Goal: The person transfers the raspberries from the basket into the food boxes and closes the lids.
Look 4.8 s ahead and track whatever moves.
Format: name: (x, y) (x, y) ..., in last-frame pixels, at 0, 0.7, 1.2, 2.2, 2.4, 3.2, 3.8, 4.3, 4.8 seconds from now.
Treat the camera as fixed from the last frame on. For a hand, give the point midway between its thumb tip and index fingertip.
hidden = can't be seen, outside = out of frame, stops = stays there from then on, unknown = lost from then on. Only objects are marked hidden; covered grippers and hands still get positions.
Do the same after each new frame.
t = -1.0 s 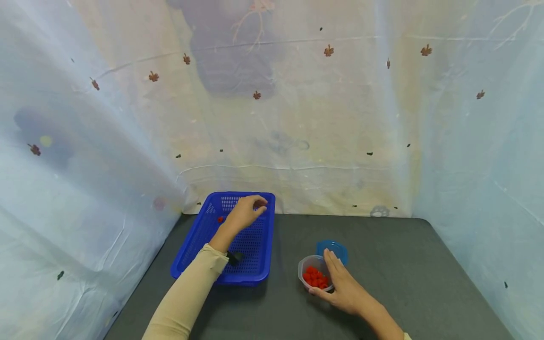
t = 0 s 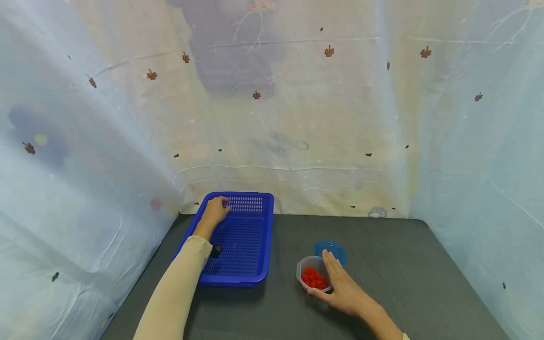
red raspberry: hidden hidden hidden hidden hidden hidden (245, 215) (265, 215) (286, 227)
left hand: (225, 205) (217, 213) (215, 216) (216, 222) (216, 223) (228, 220) (241, 216) (263, 215) (285, 227)

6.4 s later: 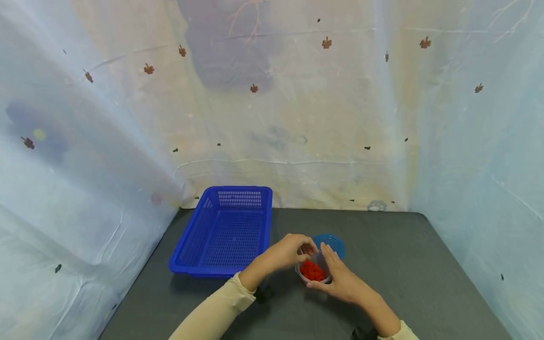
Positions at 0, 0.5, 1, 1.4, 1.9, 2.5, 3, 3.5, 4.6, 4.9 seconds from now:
blue translucent food box lid: (329, 246) (329, 246) (329, 246) (329, 246) (329, 246) (323, 244) (319, 244) (318, 244) (318, 233) (317, 231)
left hand: (310, 257) (315, 242) (311, 231) (300, 232) (303, 238) (305, 241) (303, 244) (303, 242) (304, 226) (302, 224)
right hand: (313, 264) (319, 252) (334, 245) (336, 248) (336, 250) (330, 248) (324, 248) (323, 246) (324, 235) (326, 232)

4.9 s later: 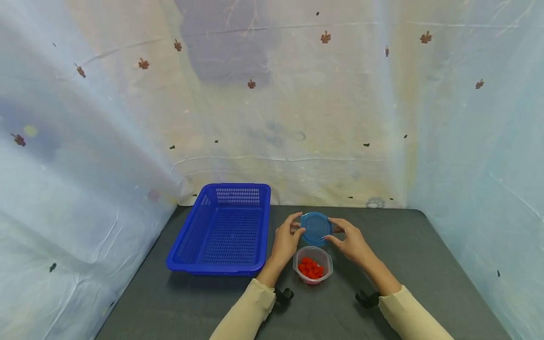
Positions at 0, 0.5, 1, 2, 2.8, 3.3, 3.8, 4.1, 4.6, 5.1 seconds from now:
blue translucent food box lid: (315, 229) (316, 230) (316, 232) (318, 240) (319, 247) (315, 255) (313, 258) stops
left hand: (300, 221) (299, 226) (299, 231) (305, 239) (306, 247) (304, 252) (302, 258) stops
right hand: (324, 230) (328, 230) (329, 234) (331, 245) (326, 249) (323, 257) (319, 261) stops

